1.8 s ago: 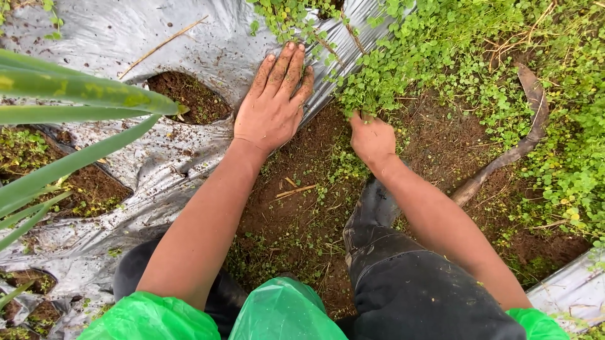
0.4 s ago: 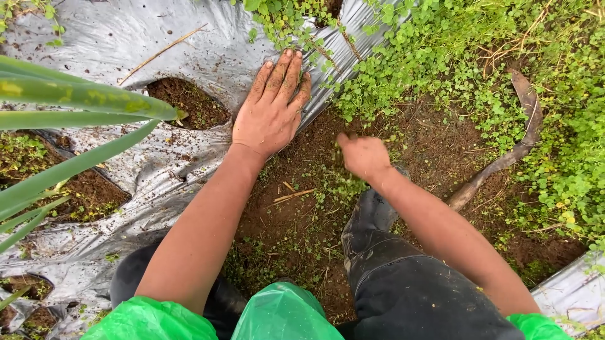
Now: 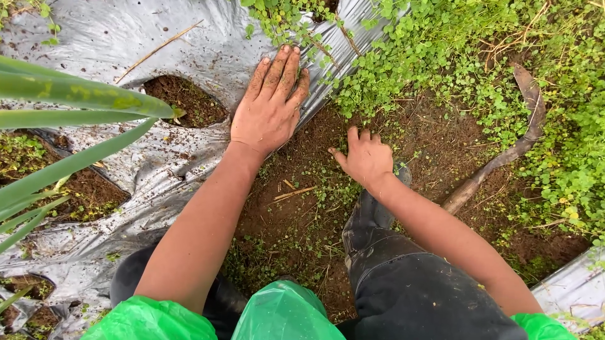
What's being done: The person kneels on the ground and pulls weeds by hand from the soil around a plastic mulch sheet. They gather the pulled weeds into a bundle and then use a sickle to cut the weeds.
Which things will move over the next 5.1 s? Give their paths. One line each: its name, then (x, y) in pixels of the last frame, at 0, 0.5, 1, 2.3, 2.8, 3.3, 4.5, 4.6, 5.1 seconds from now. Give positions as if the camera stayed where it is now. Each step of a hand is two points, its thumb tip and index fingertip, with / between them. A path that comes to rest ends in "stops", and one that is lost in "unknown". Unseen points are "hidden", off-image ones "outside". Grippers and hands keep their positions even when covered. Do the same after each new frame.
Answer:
right hand: (334, 148)/(355, 137) (336, 172)/(339, 168) (344, 174)/(340, 175) (350, 169)/(345, 175) (335, 140)/(365, 135) (365, 159)/(345, 156) (359, 149)/(374, 149) (359, 153)/(379, 144) (326, 175)/(333, 177)

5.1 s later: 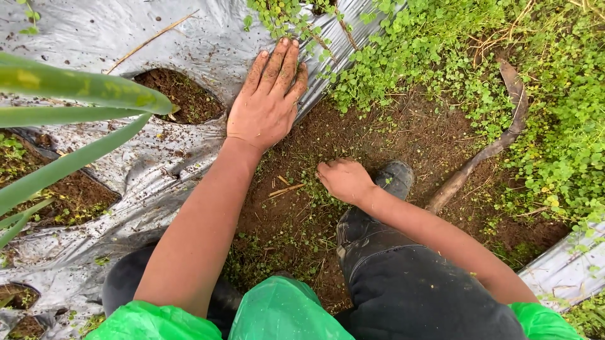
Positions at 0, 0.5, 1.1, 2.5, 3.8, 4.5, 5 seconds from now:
small green weeds: (321, 185) (325, 186) (351, 163) stops
right hand: (323, 171)/(329, 173) (340, 168)/(333, 171) (353, 150)/(359, 164) (347, 151)/(359, 152) (376, 120)/(399, 111) (390, 122)/(404, 122) (394, 123)/(400, 136)

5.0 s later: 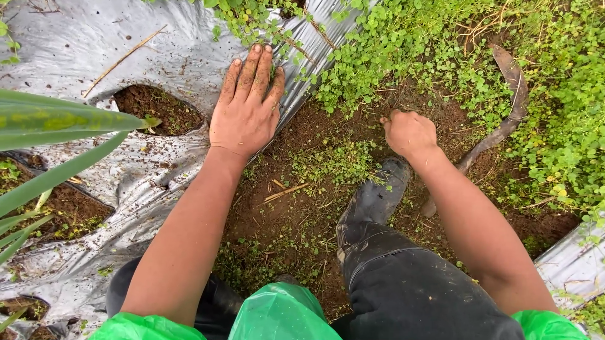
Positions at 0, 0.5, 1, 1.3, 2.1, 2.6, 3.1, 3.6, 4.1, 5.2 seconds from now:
small green weeds: (338, 162) (338, 162) (338, 162) (338, 162) (321, 177) (345, 150) (359, 144) hidden hidden (344, 141)
left hand: (278, 104)/(283, 66) (278, 103)/(284, 66) (278, 102)/(284, 65) (277, 103)/(284, 66) (272, 100)/(280, 66) (269, 103)/(274, 74) (270, 105)/(275, 77) (265, 93)/(273, 64) (271, 98)/(281, 71) (298, 102)/(314, 75)
right hand: (383, 119)/(391, 132) (379, 136)/(380, 141) (365, 136)/(366, 141) (337, 126)/(354, 129) (344, 179)/(330, 172) (381, 161)/(372, 143) (390, 152)/(380, 133) (341, 138)/(332, 138) (342, 159)/(342, 161) (331, 111)/(328, 82)

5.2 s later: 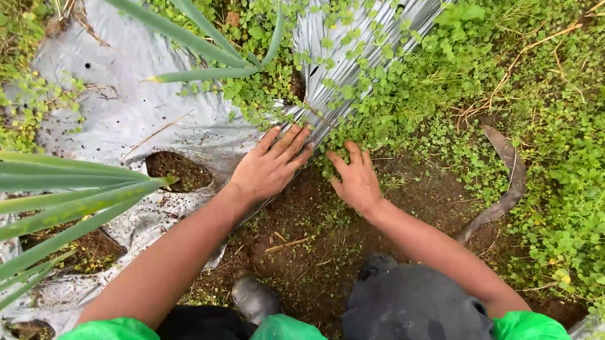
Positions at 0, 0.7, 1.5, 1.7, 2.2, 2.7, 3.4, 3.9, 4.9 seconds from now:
right hand: (329, 176)/(327, 152) (335, 172)/(335, 163) (347, 166)/(352, 157) (322, 174)/(333, 154) (349, 165)/(343, 159) (333, 166)/(342, 153) (328, 160)/(341, 146) (339, 162)/(334, 159) (347, 168)/(341, 160)

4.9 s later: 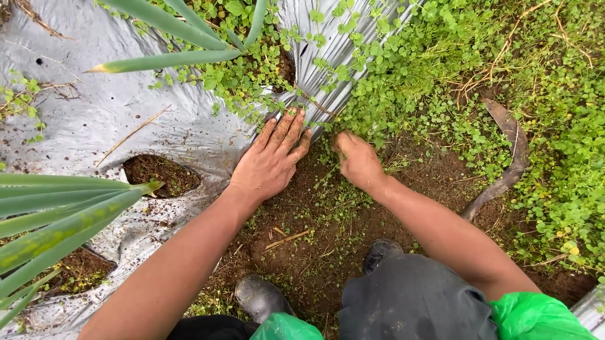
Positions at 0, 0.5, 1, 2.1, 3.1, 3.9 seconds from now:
right hand: (344, 153)/(337, 146) (337, 127)/(361, 103) (342, 122)/(346, 112) (352, 133)/(354, 111) (346, 133)/(342, 120) (344, 169)/(340, 142)

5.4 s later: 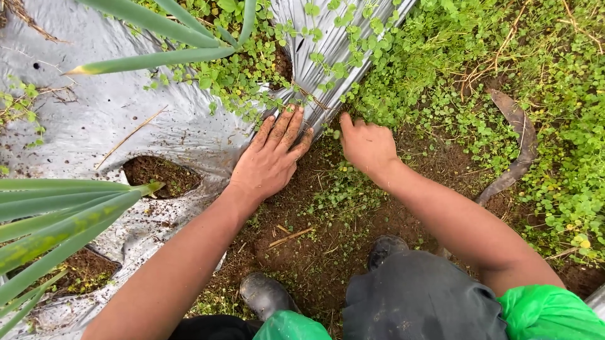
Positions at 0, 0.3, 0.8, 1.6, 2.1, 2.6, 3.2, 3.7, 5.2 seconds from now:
small green weeds: (344, 193) (339, 195) (339, 204) (339, 204) (339, 204) (326, 201) (332, 211) (341, 214) (341, 206)
right hand: (339, 140)/(346, 125) (343, 172)/(342, 173) (336, 154)/(337, 151) (332, 172)/(335, 171) (339, 158)/(346, 144) (330, 192)/(337, 191) (335, 194)/(343, 195) (337, 181)/(343, 184) (348, 186)/(348, 186)

